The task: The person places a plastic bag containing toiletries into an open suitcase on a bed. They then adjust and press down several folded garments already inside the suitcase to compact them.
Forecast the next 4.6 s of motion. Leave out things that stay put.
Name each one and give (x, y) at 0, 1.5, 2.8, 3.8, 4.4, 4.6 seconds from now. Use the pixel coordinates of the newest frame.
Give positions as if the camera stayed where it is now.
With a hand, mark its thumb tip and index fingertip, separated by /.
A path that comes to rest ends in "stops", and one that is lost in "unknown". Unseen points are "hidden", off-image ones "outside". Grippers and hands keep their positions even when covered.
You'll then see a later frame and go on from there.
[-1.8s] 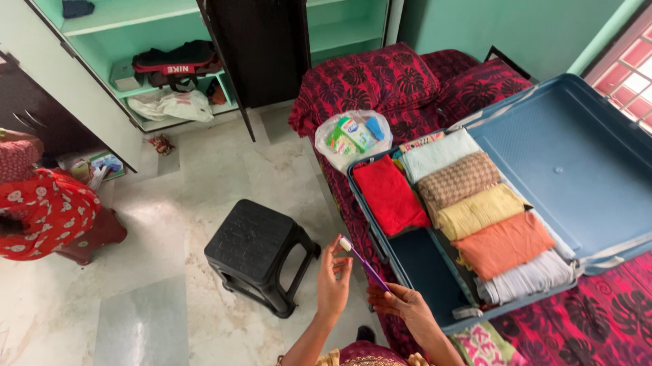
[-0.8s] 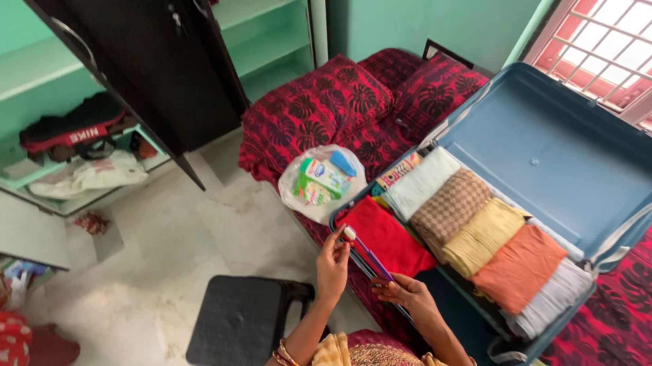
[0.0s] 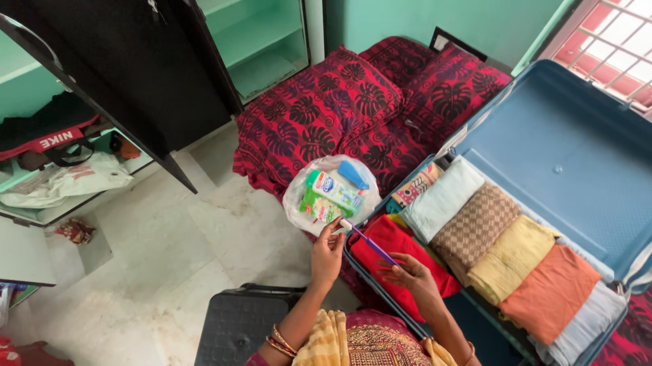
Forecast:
purple toothbrush: (369, 242) (355, 176) (345, 184) stops
left hand: (342, 234)/(339, 217) (339, 169)/(338, 167) (328, 197)/(337, 184) (345, 249)/(361, 239) (339, 259)/(356, 241) (341, 259)/(355, 241)
right hand: (394, 265)/(387, 254) (371, 184)/(372, 180) (370, 238)/(373, 225) (375, 237)/(394, 230) (370, 239)/(388, 232) (370, 241)/(387, 236)

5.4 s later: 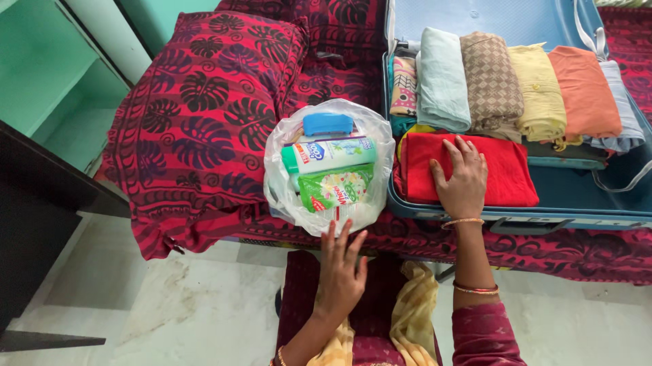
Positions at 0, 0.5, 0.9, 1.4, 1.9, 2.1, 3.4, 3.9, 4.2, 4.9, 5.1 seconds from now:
white plastic bag of toiletries: (328, 167) (328, 167) (327, 159) (323, 152) (323, 152) (324, 150) (319, 152) (326, 152) (330, 155) (321, 153) (324, 152)
left hand: (365, 258)/(363, 231) (317, 240)/(301, 214) (308, 212)/(305, 202) (307, 166)/(299, 156) (309, 161)/(298, 150) (308, 160)/(297, 150) (297, 153)/(282, 136) (288, 133)/(286, 128) (299, 149)/(303, 135) (289, 164)/(268, 144) (301, 148)/(286, 126)
right hand: (432, 161)/(447, 140) (429, 161)/(444, 141) (431, 160)/(445, 140) (430, 161)/(445, 141) (387, 177)/(390, 152) (363, 194)/(357, 170) (357, 123)/(359, 117) (348, 140)/(345, 119) (347, 144)/(341, 120) (352, 127)/(347, 122) (353, 127)/(349, 122)

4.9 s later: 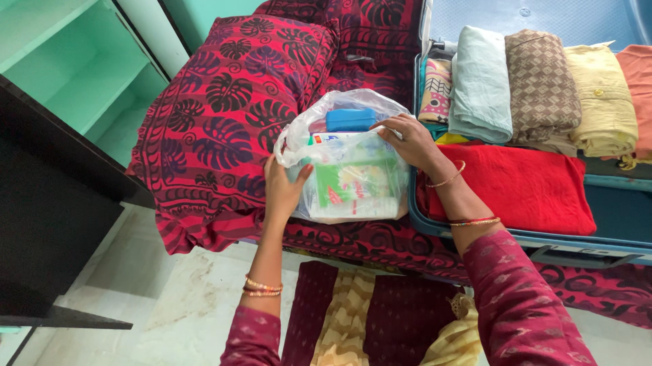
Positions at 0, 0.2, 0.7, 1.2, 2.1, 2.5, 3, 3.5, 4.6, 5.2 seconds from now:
white plastic bag of toiletries: (347, 160) (350, 158) (353, 161) (348, 170) (351, 174) (353, 174) (351, 175) (349, 173) stops
left hand: (311, 169)/(290, 147) (324, 153)/(309, 130) (314, 141)/(311, 133) (302, 156)/(300, 143) (306, 173)/(311, 156) (308, 171)/(319, 158) (306, 177)/(298, 152) (346, 184)/(332, 148) (318, 138)/(323, 136) (368, 158)/(352, 133)
right hand: (379, 132)/(374, 127) (380, 132)/(376, 127) (379, 136)/(376, 128) (374, 143)/(374, 103) (372, 146)/(342, 116) (371, 144)/(344, 123) (366, 138)/(368, 132) (365, 136)/(371, 132) (356, 154)/(358, 132) (363, 142)/(358, 139)

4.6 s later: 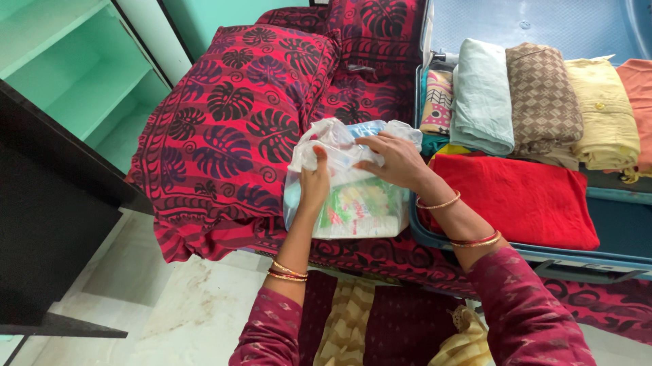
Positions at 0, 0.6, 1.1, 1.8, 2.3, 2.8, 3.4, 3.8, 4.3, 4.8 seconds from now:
left hand: (318, 148)/(324, 146) (368, 168)/(352, 143) (346, 163)/(338, 144) (337, 165)/(334, 155) (335, 162)/(331, 154) (331, 160)/(327, 152) (355, 166)/(344, 151) (363, 160)/(349, 151) (354, 157)/(341, 150) (364, 165)/(350, 151)
right hand: (357, 165)/(358, 142) (363, 153)/(358, 149) (390, 148)/(366, 145) (380, 141)/(379, 137) (374, 178)/(374, 153) (372, 146)/(371, 137) (372, 155)/(373, 146) (372, 162)/(368, 145) (383, 151)/(382, 136) (378, 161)/(372, 147)

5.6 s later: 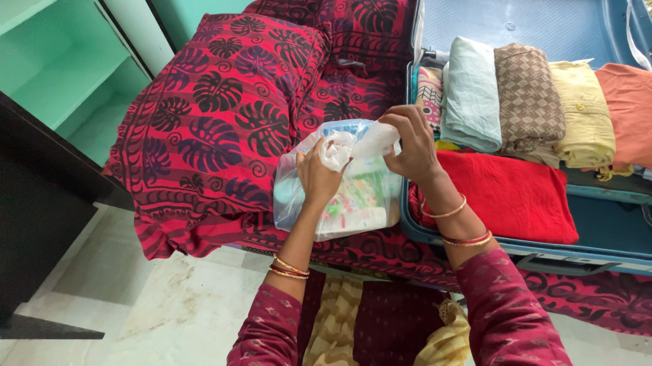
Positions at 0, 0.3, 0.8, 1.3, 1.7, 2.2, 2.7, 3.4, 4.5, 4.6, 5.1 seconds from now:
right hand: (390, 139)/(387, 118) (413, 114)/(408, 100) (377, 130)/(379, 107) (382, 128)/(371, 120) (397, 126)/(369, 121) (384, 165)/(358, 121) (372, 178)/(359, 138) (376, 147)/(368, 144) (367, 160)/(363, 123) (368, 159)/(366, 125) (371, 160)/(369, 148)

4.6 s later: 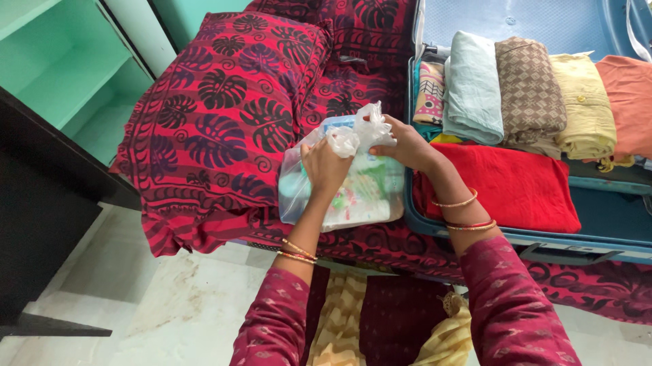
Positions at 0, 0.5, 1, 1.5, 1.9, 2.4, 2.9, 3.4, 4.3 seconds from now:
white plastic bag of toiletries: (342, 174) (344, 177) (339, 191) (337, 207) (339, 205) (332, 206) (333, 209) (331, 191) (334, 180)
left hand: (354, 145)/(343, 141) (356, 149)/(345, 148) (348, 190)/(342, 187) (346, 218)/(344, 198) (347, 222)/(341, 212) (351, 223)/(341, 221) (349, 243)/(336, 224) (347, 156)/(342, 150) (341, 143)/(335, 130)
right hand: (371, 154)/(368, 120) (373, 155)/(371, 143) (380, 196)/(376, 182) (383, 227)/(382, 210) (364, 248)/(380, 213) (359, 233)/(365, 216) (360, 247)/(367, 238) (346, 177)/(366, 158) (325, 178)/(341, 147)

